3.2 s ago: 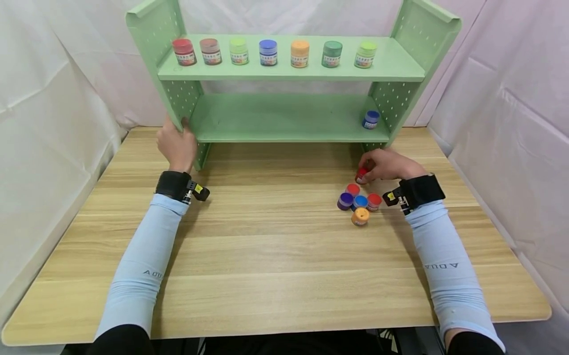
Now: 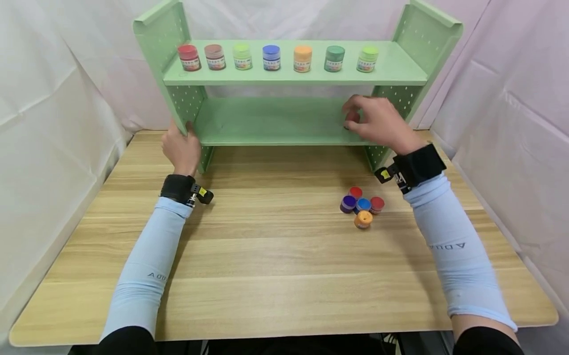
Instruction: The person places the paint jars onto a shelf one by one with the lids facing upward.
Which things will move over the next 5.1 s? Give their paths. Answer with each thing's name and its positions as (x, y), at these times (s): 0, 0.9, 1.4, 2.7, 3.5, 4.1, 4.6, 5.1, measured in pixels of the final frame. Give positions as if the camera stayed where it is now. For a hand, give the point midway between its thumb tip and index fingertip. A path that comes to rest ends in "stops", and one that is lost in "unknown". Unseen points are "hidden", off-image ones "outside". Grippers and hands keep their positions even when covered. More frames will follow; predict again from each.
small red paint jar: (355, 194) (355, 194) (355, 190) (356, 181) (357, 178) (354, 166) (343, 142) (332, 130)
right hand: (345, 119) (351, 189) (354, 190) (356, 181) (358, 178) (357, 165) (343, 143) (331, 129)

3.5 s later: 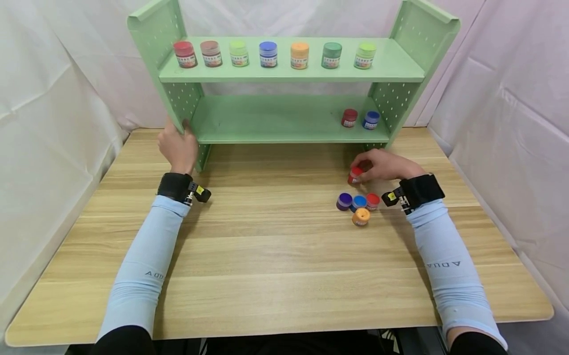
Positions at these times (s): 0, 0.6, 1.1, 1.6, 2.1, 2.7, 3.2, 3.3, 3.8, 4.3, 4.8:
small red paint jar: (355, 176) (352, 163) (340, 140) (329, 127) (322, 119) stops
small purple paint jar: (344, 201) (344, 201) (344, 201) (344, 201) (344, 201) (344, 201) (344, 201) (344, 201) (344, 201) (343, 201) (343, 188)
right hand: (356, 175) (354, 163) (340, 141) (328, 126) (321, 117) (323, 106) (341, 144) (342, 157) (347, 189) (341, 198) (342, 184)

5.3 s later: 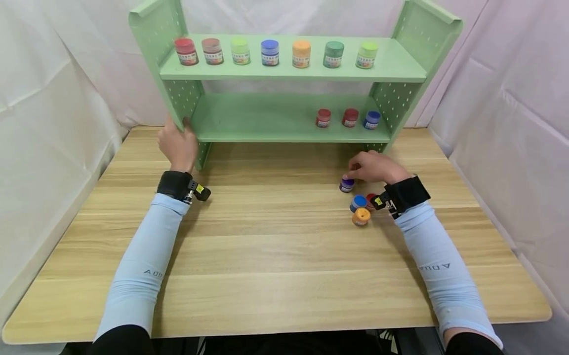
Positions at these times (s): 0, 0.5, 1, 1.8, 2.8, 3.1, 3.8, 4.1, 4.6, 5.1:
small purple paint jar: (347, 184) (347, 185) (348, 184) (349, 182) (341, 159) (323, 137) (301, 121) stops
right hand: (349, 177) (345, 185) (346, 188) (345, 185) (341, 159) (322, 137) (297, 121) (293, 119) (294, 115) (296, 111)

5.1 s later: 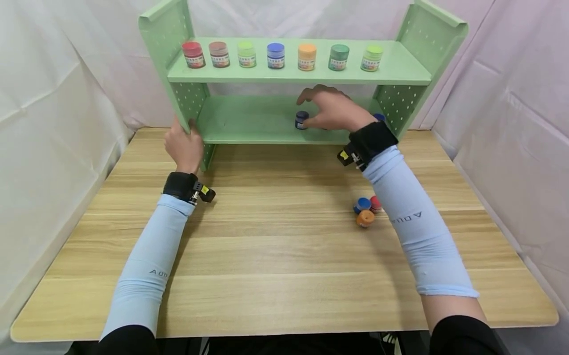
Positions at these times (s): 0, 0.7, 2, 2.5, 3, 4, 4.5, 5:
small red paint jar: (375, 204) (375, 204) (376, 203) (375, 202) (368, 190) (361, 179) stops
right hand: (300, 113) (347, 167) (373, 201) (375, 202) (369, 191) (358, 179) stops

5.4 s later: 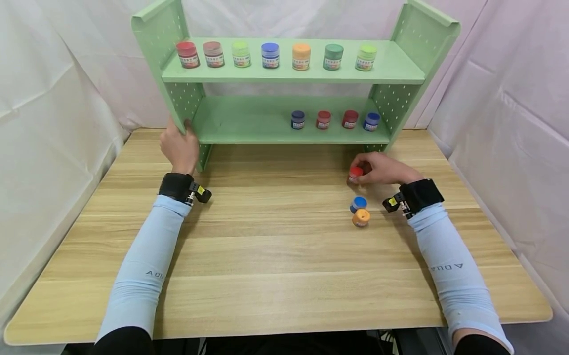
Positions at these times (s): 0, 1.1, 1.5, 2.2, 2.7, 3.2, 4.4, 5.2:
small red paint jar: (355, 175) (289, 132) (278, 124) (275, 119) stops
right hand: (353, 176) (284, 130) (273, 124) (271, 118) stops

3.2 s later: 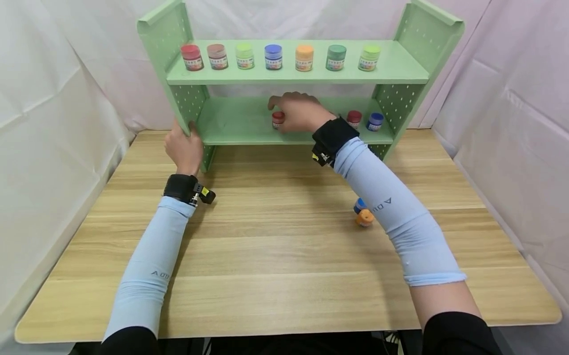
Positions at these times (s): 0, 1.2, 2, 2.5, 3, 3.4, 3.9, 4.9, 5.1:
small light blue paint jar: (360, 206) (360, 206) (360, 206) (362, 206) (361, 205) (360, 204) (355, 196) (351, 184) (350, 184)

